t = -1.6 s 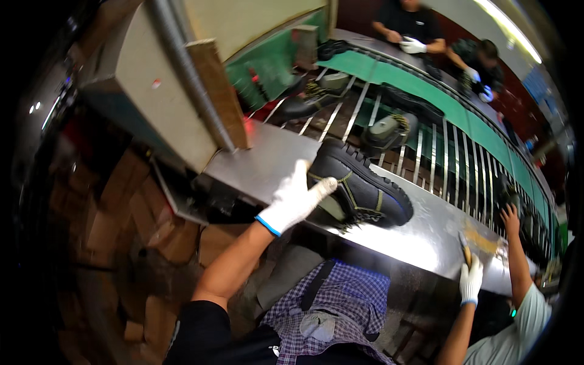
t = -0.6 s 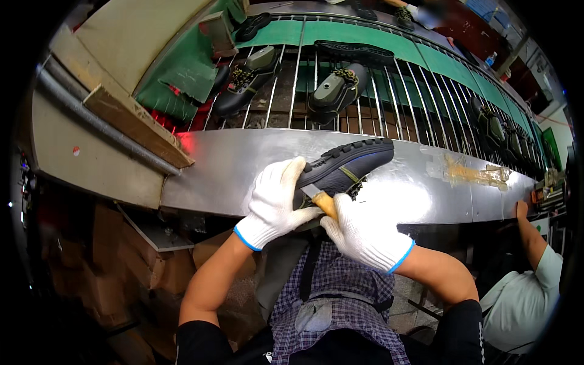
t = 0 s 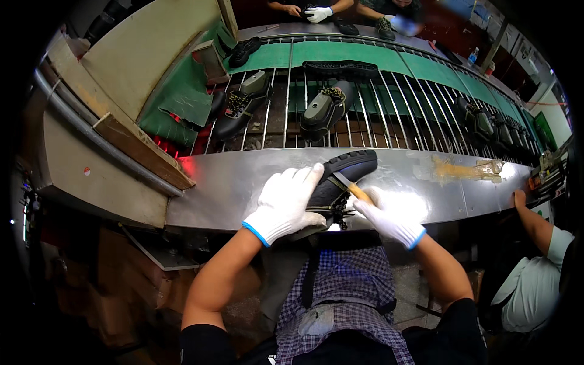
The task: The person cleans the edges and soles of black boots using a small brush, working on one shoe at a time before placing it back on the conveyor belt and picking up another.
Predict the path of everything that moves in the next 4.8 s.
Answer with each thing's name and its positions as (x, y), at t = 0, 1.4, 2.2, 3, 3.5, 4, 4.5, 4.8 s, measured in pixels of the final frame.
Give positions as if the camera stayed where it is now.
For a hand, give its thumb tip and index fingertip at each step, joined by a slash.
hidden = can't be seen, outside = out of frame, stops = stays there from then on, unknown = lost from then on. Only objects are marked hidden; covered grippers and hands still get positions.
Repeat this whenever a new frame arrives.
black work boot with treaded sole: (330, 190) (301, 203) (312, 204) (308, 199) (314, 194) (312, 202) (309, 198) (293, 196)
knife with wooden handle: (356, 191) (369, 191) (353, 214) (350, 214) (372, 207) (350, 213) (358, 208) (405, 217)
left hand: (320, 219)/(316, 163) (263, 216)/(241, 184) (302, 207)/(299, 174) (331, 214)/(319, 166) (338, 213)/(342, 153) (334, 200)/(345, 162) (341, 212)/(355, 180) (346, 222)/(361, 198)
right hand: (356, 201)/(361, 197) (366, 199)/(372, 189) (356, 236)/(354, 204) (358, 224)/(357, 198) (369, 217)/(369, 200) (346, 228)/(346, 204) (356, 221)/(361, 198) (395, 228)/(404, 206)

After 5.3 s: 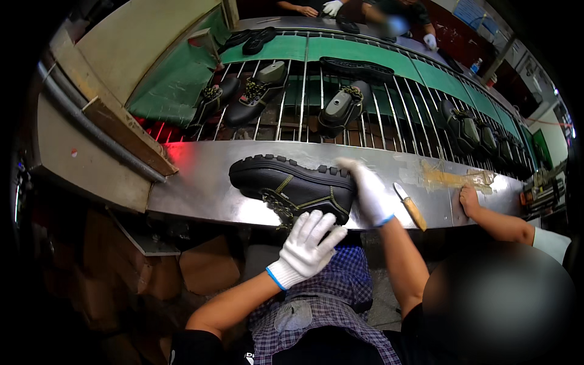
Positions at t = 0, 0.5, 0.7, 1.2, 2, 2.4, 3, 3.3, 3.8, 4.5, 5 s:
black work boot with treaded sole: (294, 189) (309, 174) (313, 183) (305, 227) (434, 127) (442, 120) stops
black rubber sole: (356, 67) (356, 67) (356, 67) (356, 67) (356, 67) (356, 67) (367, 77) (369, 64) (298, 146) (338, 171) (320, 162)
black rubber sole: (356, 74) (356, 74) (356, 74) (356, 74) (356, 74) (356, 74) (366, 83) (367, 71) (284, 173) (278, 199) (196, 153)
left hand: (329, 246)/(341, 230) (313, 220)/(295, 157) (324, 232)/(320, 178) (301, 274)/(312, 267) (257, 200)/(247, 179) (262, 195)/(254, 179) (253, 202)/(251, 188) (254, 201)/(251, 186) (216, 171)/(249, 157) (224, 202)/(233, 175) (215, 117)/(219, 95)
right hand: (360, 164)/(346, 161) (360, 150)/(341, 135) (359, 174)/(356, 162) (336, 222)/(325, 215) (445, 146)/(439, 143) (387, 125)/(395, 110) (396, 76)/(394, 84) (400, 64)/(401, 64) (355, 143)/(345, 140) (382, 186)/(375, 181) (354, 206)/(358, 194)

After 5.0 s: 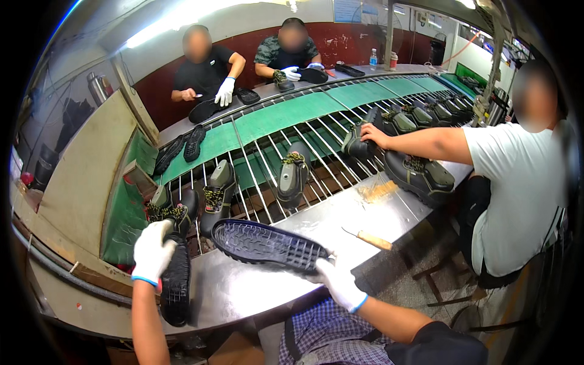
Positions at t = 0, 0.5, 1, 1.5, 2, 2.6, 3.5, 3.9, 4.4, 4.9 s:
black rubber sole: (272, 245) (252, 254) (246, 254) (259, 256) (270, 249) (308, 316) (303, 315) (300, 315) (307, 312) (291, 325)
black yellow-laced boot upper on a last: (293, 174) (292, 172) (340, 181) (365, 299) (355, 284) (352, 314) (341, 326) (334, 329) (338, 326) (323, 322)
left hand: (174, 246)/(168, 228) (289, 294)/(273, 281) (283, 237)/(270, 218) (247, 224)/(226, 213) (242, 206)/(246, 206) (310, 298)/(316, 277) (308, 288)/(326, 273) (306, 288)/(325, 276) (316, 281)/(329, 271) (315, 306)/(308, 267)
right hand: (320, 263)/(320, 251) (279, 190)/(310, 169) (384, 195)/(355, 190) (373, 292)/(352, 304) (369, 270)/(337, 288) (369, 298)/(342, 310) (355, 313)/(336, 323) (349, 314)/(333, 324) (352, 310)/(335, 321) (350, 309)/(342, 303)

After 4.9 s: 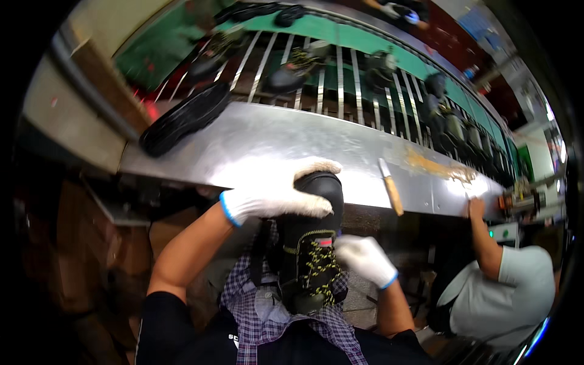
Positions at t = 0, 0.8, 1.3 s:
black rubber sole: (287, 224) (286, 225) (315, 225)
black yellow-laced boot upper on a last: (312, 242) (314, 253) (332, 259)
left hand: (331, 215)/(341, 170) (322, 189)/(323, 173) (306, 245)/(322, 198)
right hand: (337, 245)/(329, 235) (324, 226)/(328, 175) (356, 230)/(355, 187)

